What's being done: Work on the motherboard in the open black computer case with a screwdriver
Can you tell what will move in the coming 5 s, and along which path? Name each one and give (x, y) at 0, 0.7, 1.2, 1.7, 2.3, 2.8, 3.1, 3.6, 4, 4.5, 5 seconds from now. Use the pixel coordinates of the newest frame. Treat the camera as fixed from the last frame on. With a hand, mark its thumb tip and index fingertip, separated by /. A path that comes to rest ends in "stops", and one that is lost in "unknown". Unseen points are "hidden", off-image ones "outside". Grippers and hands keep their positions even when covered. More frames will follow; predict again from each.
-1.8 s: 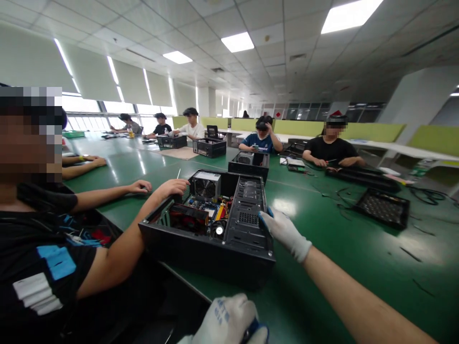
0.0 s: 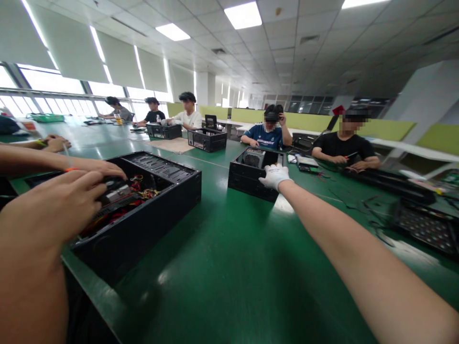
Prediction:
black computer case with exposed motherboard: (257, 174) (346, 297) hidden hidden hidden hidden hidden hidden hidden hidden hidden
left hand: (103, 189)/(97, 199) outside unknown
right hand: (259, 179)/(267, 171) (349, 321)/(366, 310) unknown

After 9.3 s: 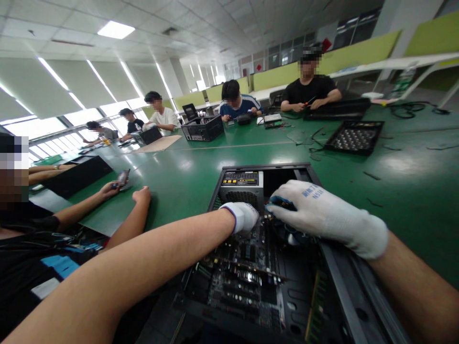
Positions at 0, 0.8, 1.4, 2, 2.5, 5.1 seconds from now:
black computer case with exposed motherboard: (273, 263) (273, 263) (273, 263) (273, 263) (273, 263) (245, 238)
left hand: (248, 235)/(253, 225) (248, 236)/(252, 226) (248, 235)/(252, 225) (249, 230)/(253, 223) (249, 231)/(254, 222) (254, 245)/(240, 249)

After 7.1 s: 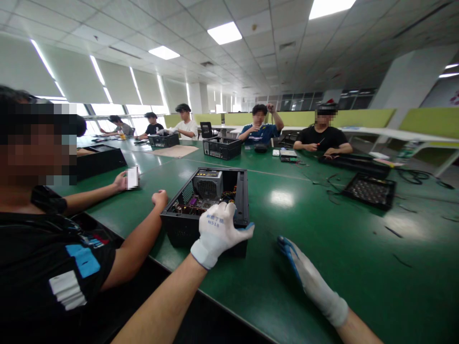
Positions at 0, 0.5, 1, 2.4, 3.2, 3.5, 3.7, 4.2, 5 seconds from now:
black computer case with exposed motherboard: (208, 208) (208, 208) (208, 204) (208, 195) stops
left hand: (251, 223)/(233, 216) (250, 224)/(235, 216) (248, 217)/(233, 209) (281, 241)/(274, 245) stops

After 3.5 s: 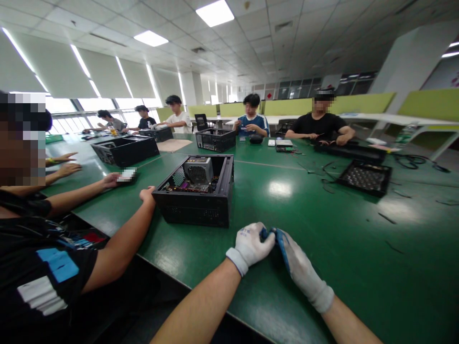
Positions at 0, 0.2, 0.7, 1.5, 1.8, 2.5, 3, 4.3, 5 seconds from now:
left hand: (274, 234)/(266, 238) (274, 234)/(266, 238) (274, 234)/(266, 238) (274, 234)/(266, 239) (274, 234)/(266, 239) (274, 234)/(266, 240) (274, 235)/(265, 240) (276, 238)/(269, 245) (277, 237)/(272, 246)
right hand: (281, 250)/(274, 231) (280, 250)/(273, 232) (281, 250)/(274, 232) (281, 250)/(273, 232) (282, 248)/(273, 231) (279, 247)/(272, 232) (279, 245)/(271, 230) (279, 249)/(271, 232) (279, 238)/(273, 231)

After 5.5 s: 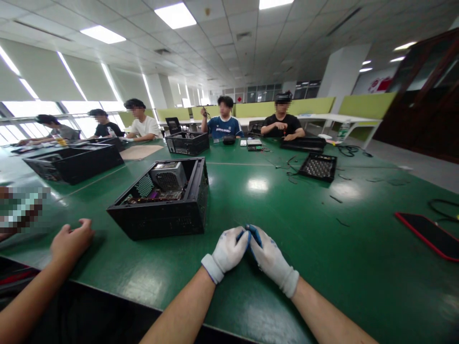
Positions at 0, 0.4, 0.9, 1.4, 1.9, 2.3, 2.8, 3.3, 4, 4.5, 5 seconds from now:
left hand: (249, 232)/(245, 244) (247, 230)/(245, 242) (245, 229)/(244, 239) (240, 226)/(241, 233) (237, 224)/(238, 229) (228, 217)/(230, 226) (240, 222)/(240, 232) (251, 228)/(245, 243) (245, 227)/(243, 236) (239, 221)/(238, 232) (243, 225)/(241, 235)
right hand: (249, 235)/(246, 227) (249, 235)/(246, 228) (248, 240)/(244, 228) (252, 246)/(242, 229) (256, 245)/(240, 227) (248, 243)/(232, 222) (252, 245)/(240, 228) (256, 238)/(247, 220) (251, 240)/(239, 219) (245, 239)/(231, 225) (249, 241)/(240, 234)

